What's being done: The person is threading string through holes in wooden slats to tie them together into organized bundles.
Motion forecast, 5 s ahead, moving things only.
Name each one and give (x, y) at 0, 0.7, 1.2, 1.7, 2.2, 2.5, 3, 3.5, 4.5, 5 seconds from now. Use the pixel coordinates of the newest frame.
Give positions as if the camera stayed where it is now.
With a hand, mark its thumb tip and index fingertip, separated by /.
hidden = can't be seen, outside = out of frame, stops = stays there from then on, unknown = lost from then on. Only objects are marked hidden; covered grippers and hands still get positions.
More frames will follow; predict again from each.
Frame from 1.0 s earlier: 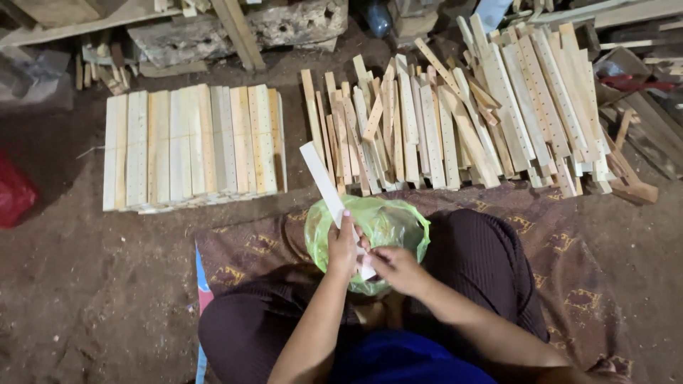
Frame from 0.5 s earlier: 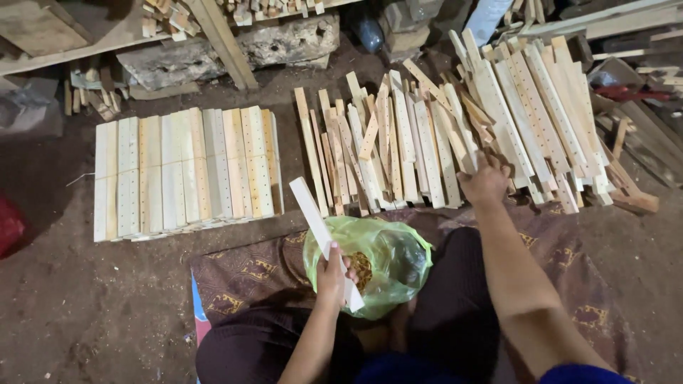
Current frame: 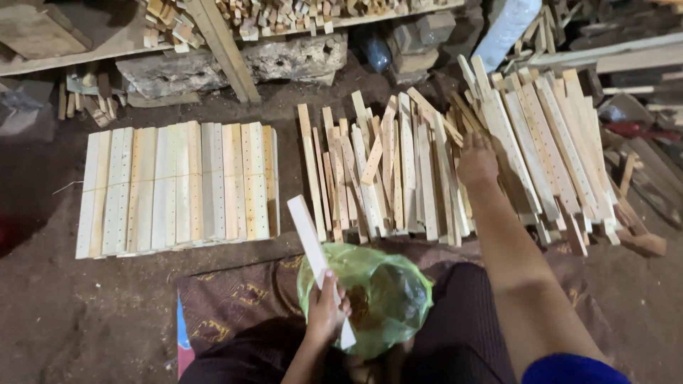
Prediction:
white wooden slat: (321, 271) (325, 275) (325, 278) (349, 256) (351, 252) (331, 262) (314, 267) (286, 279) (286, 292) (284, 297)
tan wooden slat: (470, 115) (465, 110) (505, 143) (383, 174) (383, 174) (383, 174) (344, 202) (278, 321) (263, 340) (266, 338)
pale wooden slat with holes: hidden hidden hidden (466, 185) (368, 232) (343, 255) (326, 261) (296, 276) (292, 289) (291, 291)
left hand: (327, 274)/(338, 282) (333, 277)/(341, 286) (333, 280)/(341, 289) (356, 261)/(360, 268) (364, 263)/(362, 265) (351, 273)/(345, 273) (335, 275)/(331, 276) (317, 285)/(310, 281) (302, 276)/(292, 271) (306, 286)/(287, 280)
right hand: (469, 156)/(470, 133) (478, 158)/(487, 153) (470, 183)/(489, 199) (461, 219)/(467, 216) (392, 305)/(392, 291) (376, 280)/(381, 272) (383, 239)/(387, 235) (351, 326)/(352, 306) (332, 336)/(329, 345) (377, 284)/(336, 294)

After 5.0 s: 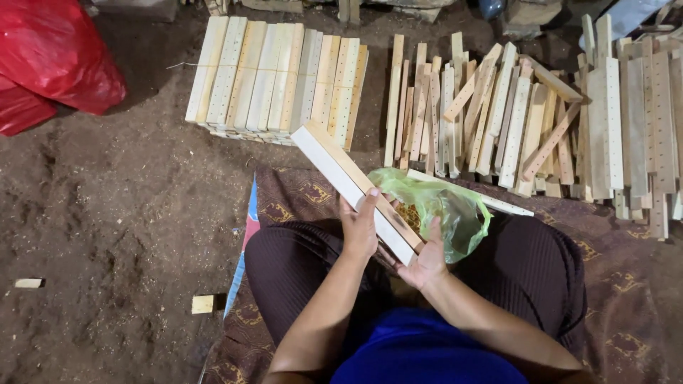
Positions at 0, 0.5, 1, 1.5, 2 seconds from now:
white wooden slat: (353, 196) (355, 198) (349, 189) (370, 201) (355, 208)
tan wooden slat: (366, 187) (364, 185) (359, 178) (383, 192) (368, 188)
left hand: (380, 188)/(362, 180) (377, 190)/(365, 186) (369, 190)/(353, 183) (385, 191)/(385, 191) (380, 189)/(373, 181)
right hand: (440, 211)/(397, 211) (380, 246)/(380, 251) (369, 262)/(394, 208) (408, 266)/(385, 246) (448, 210)/(402, 215)

